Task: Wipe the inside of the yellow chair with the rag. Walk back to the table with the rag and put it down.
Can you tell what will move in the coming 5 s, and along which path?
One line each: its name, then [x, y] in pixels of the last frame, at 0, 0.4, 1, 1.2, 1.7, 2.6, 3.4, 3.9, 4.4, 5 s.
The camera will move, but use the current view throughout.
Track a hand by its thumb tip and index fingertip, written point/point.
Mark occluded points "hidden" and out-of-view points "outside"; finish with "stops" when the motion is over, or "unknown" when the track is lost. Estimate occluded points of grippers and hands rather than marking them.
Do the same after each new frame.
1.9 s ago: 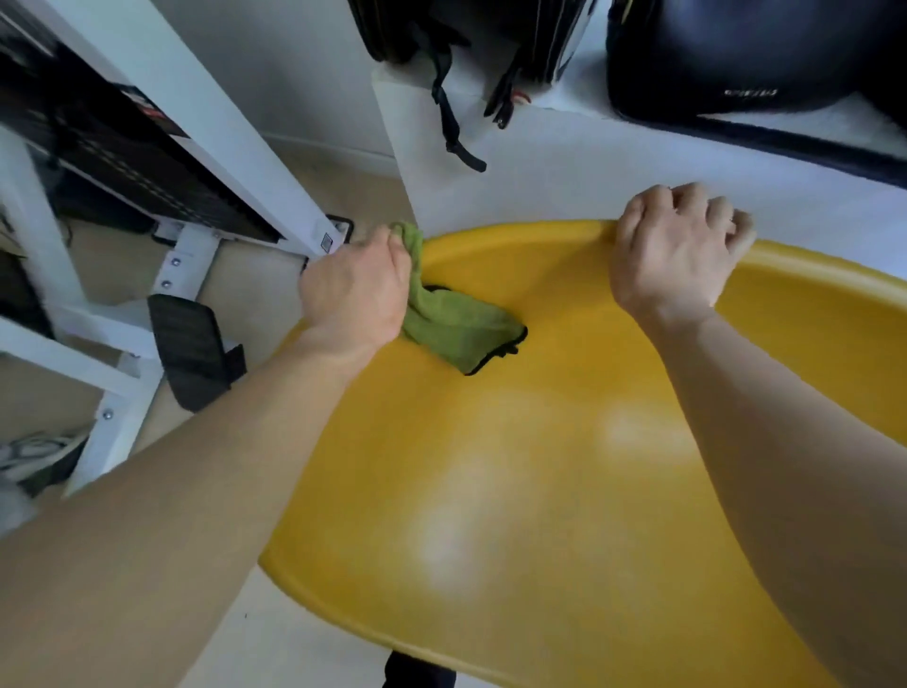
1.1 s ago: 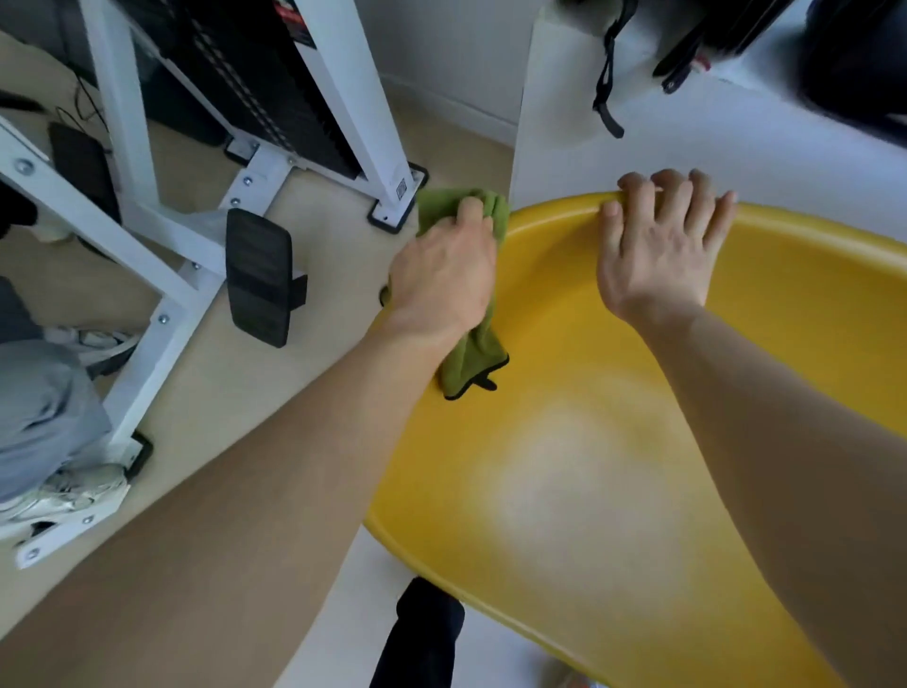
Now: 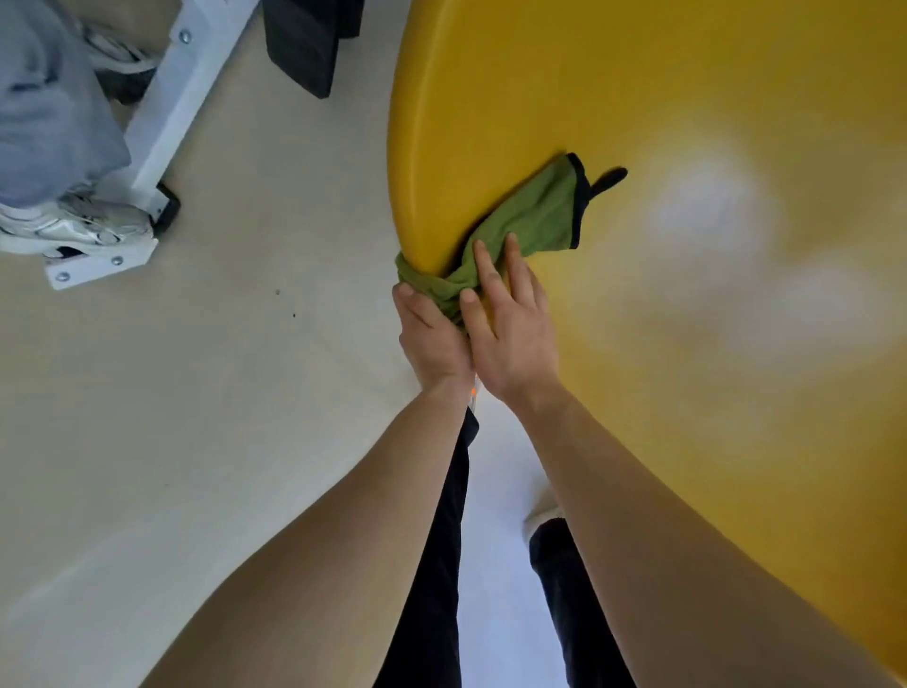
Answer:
green and gray rag with black trim: [503, 238] [593, 388] [509, 314] [572, 381] [824, 567] [634, 460] hidden hidden hidden hidden
left hand: [403, 289]/[429, 278] [541, 430]/[554, 418] [455, 347]/[475, 329] [540, 427]/[570, 411] [793, 628]/[805, 618] [616, 507]/[624, 487] unknown
right hand: [473, 288]/[484, 237] [581, 450]/[590, 409] [498, 383]/[496, 343] [579, 455]/[574, 419] [844, 655]/[847, 621] [656, 534]/[638, 499] unknown

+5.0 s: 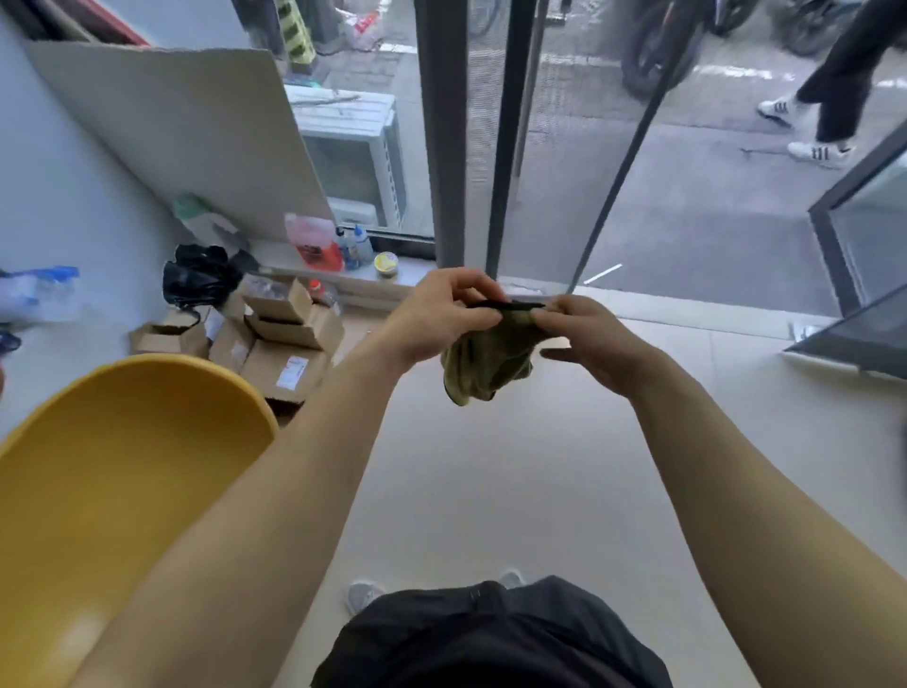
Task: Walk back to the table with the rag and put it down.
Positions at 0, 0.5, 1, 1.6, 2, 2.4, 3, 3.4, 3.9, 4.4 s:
green and gray rag with black trim: [490, 352] outside outside outside outside outside outside hidden hidden hidden
left hand: [497, 319]/[505, 308] [837, 389]/[813, 394] outside outside outside outside outside outside outside unknown
right hand: [534, 311]/[528, 320] outside outside outside outside outside unknown

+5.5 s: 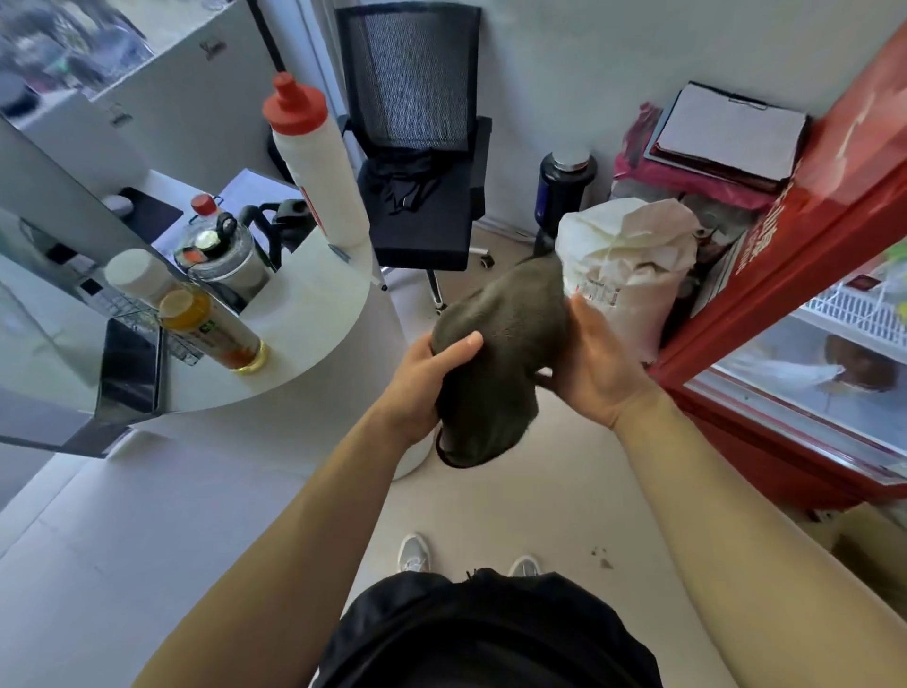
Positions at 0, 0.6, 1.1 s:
green and gray rag with black trim: [499, 357] [464, 415] [401, 380]
left hand: [483, 340]/[487, 331] [439, 388]/[418, 347] [359, 356]/[355, 355]
right hand: [560, 290]/[521, 295] [490, 423]/[490, 363] [419, 330]/[412, 330]

